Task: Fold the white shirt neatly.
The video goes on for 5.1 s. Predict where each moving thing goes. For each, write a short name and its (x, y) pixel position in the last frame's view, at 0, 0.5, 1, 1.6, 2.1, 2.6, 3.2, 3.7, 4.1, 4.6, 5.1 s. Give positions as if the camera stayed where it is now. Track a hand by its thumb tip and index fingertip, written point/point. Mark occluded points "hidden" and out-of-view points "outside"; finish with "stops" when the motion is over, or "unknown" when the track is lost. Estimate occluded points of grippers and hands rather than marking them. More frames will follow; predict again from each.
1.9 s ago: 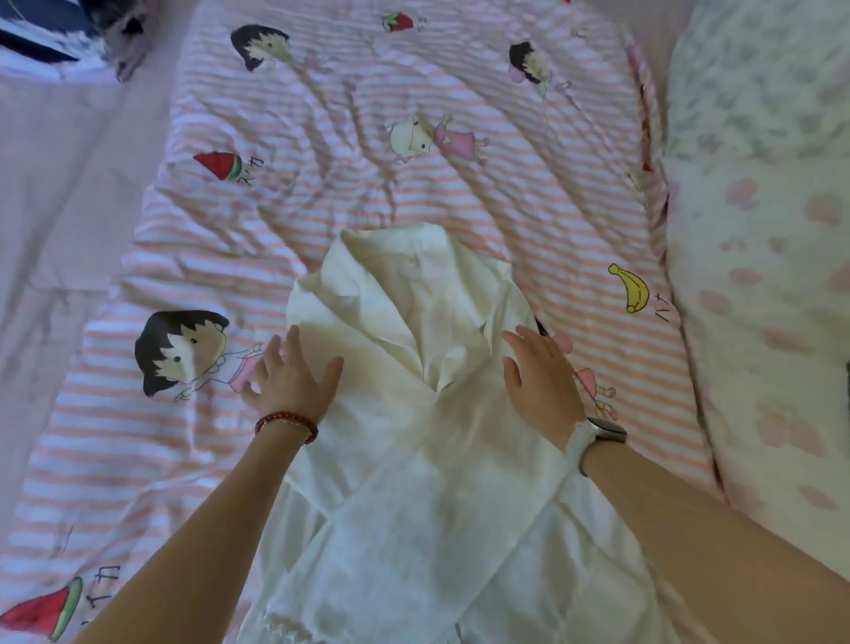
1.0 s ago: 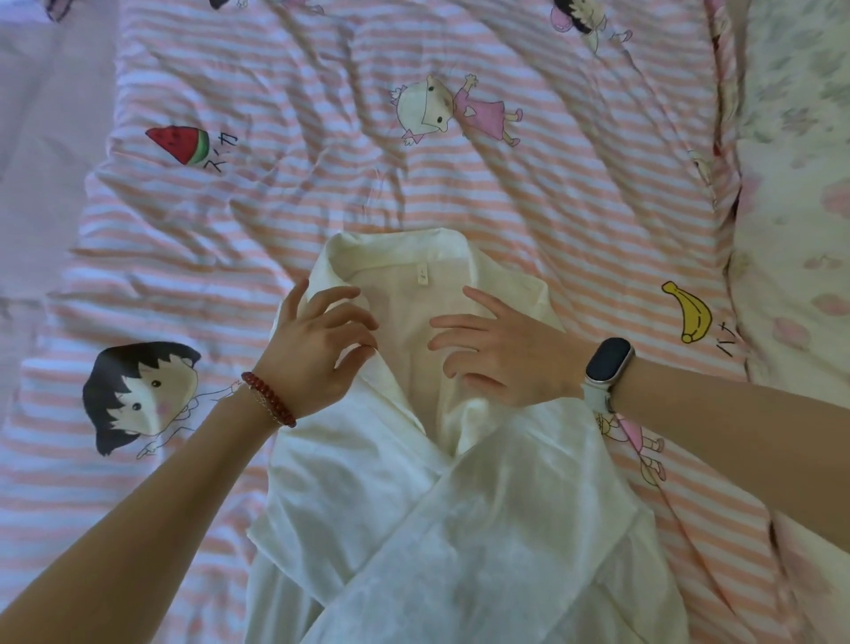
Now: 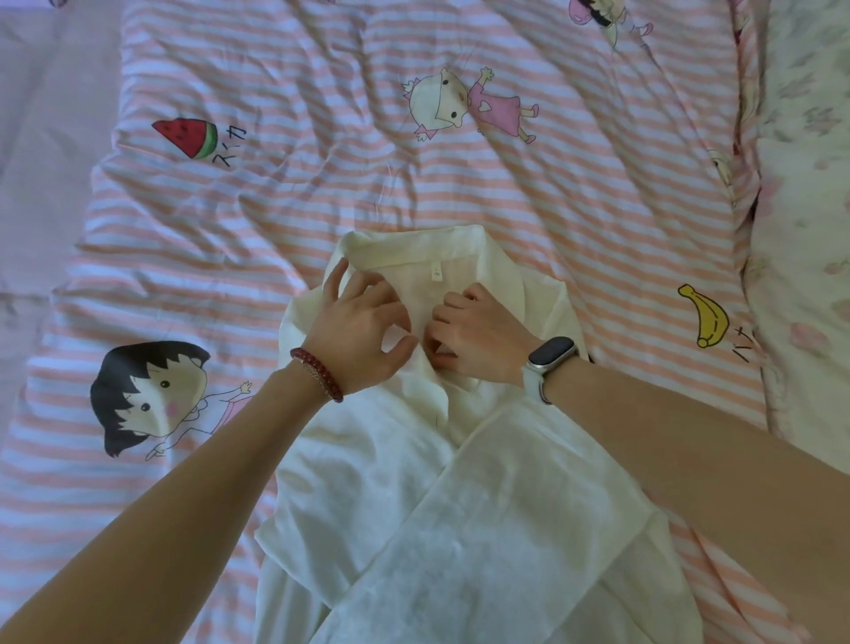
white shirt: (465, 485) (456, 462) (454, 446) (454, 445) (456, 458) (481, 632) (482, 643) outside outside (474, 602) (468, 594)
left hand: (408, 334)/(392, 337) (343, 267)/(313, 233) (383, 253)/(350, 233) (353, 212)/(360, 220) (356, 256)/(354, 249) (323, 436)/(311, 409) outside (305, 468)/(300, 482) (296, 473)/(291, 462) (247, 363)/(241, 352) (199, 565)/(208, 543)
right hand: (424, 345)/(438, 337) (485, 262)/(483, 225) (491, 236)/(484, 238) (496, 225)/(481, 244) (503, 249)/(507, 256) (561, 410)/(564, 397) outside (574, 436)/(567, 426) (597, 441)/(605, 448) (644, 345)/(643, 334) (717, 523)/(692, 498)

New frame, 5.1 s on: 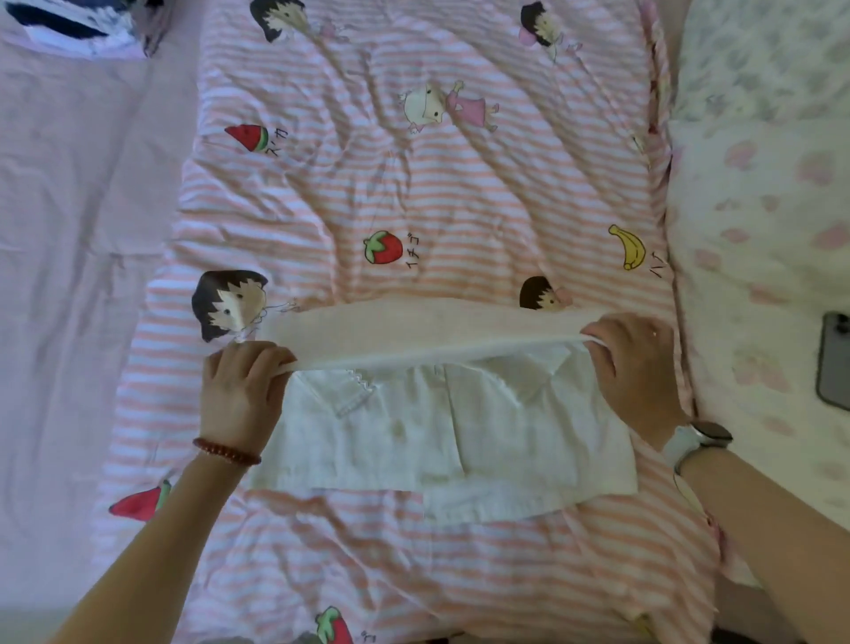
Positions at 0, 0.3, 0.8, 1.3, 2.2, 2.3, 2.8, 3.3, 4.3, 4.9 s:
white shirt: (445, 398) (439, 419) (438, 430) (437, 430) (422, 429) (418, 428) (422, 427) (420, 426) (342, 439) (349, 430)
left hand: (281, 358)/(284, 352) (293, 486)/(302, 476) (351, 436)/(336, 402) (326, 389)/(307, 357) (473, 462)/(456, 427) (473, 463)/(457, 426) (478, 459)/(461, 415) (465, 445)/(459, 407) (281, 461)/(270, 489) (273, 385)/(270, 414)
right hand: (594, 332)/(587, 331) (594, 453)/(587, 448) (533, 438)/(529, 412) (563, 381)/(572, 351) (571, 405)/(575, 399) (560, 409)/(563, 398) (570, 409)/(571, 392) (554, 404)/(557, 409) (392, 438)/(384, 404) (388, 437)/(379, 400)

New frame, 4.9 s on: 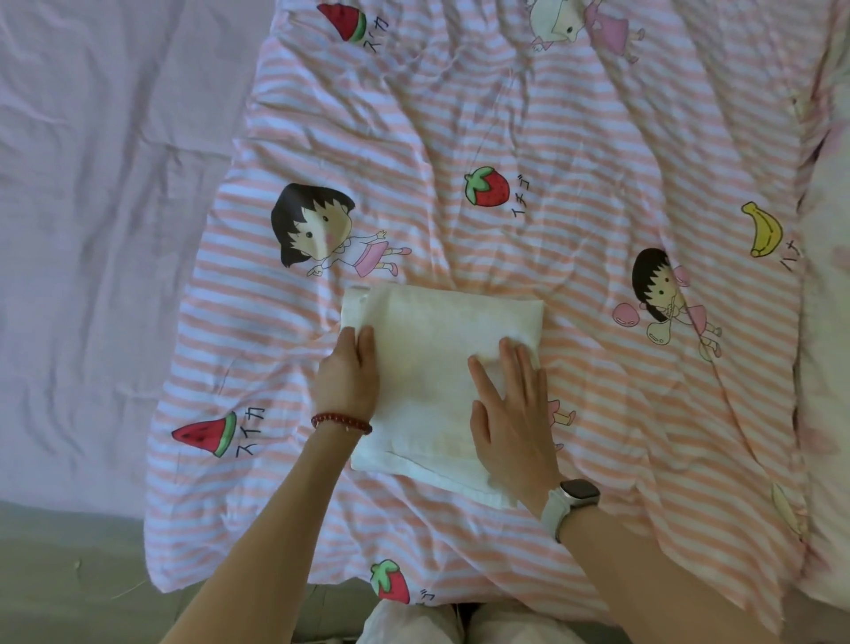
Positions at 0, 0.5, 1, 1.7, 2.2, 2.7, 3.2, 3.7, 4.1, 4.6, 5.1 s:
white shirt: (442, 388) (433, 390) (430, 386) (428, 390) (433, 392) (429, 485) outside outside outside outside outside
left hand: (363, 327)/(361, 359) (411, 372)/(406, 329) (412, 440)/(401, 388) (359, 354)/(338, 335) (367, 363)/(352, 350) (339, 470)/(322, 452) outside outside outside outside outside
right hand: (481, 402)/(474, 360) (463, 368)/(457, 330) (468, 421)/(463, 372) (502, 378)/(510, 379) (501, 379)/(509, 377) (508, 437)/(505, 415) (224, 609)/(208, 586) outside outside outside outside

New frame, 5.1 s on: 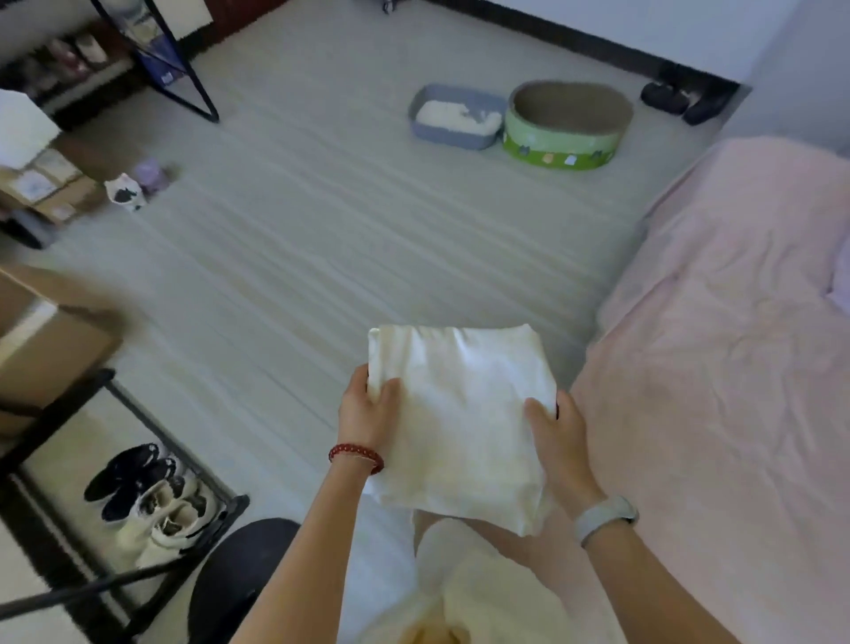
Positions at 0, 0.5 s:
white shirt: (460, 422) (613, 239)
left hand: (391, 376)/(389, 372) (577, 186)/(575, 184)
right hand: (529, 400)/(524, 392) (687, 247)/(685, 247)

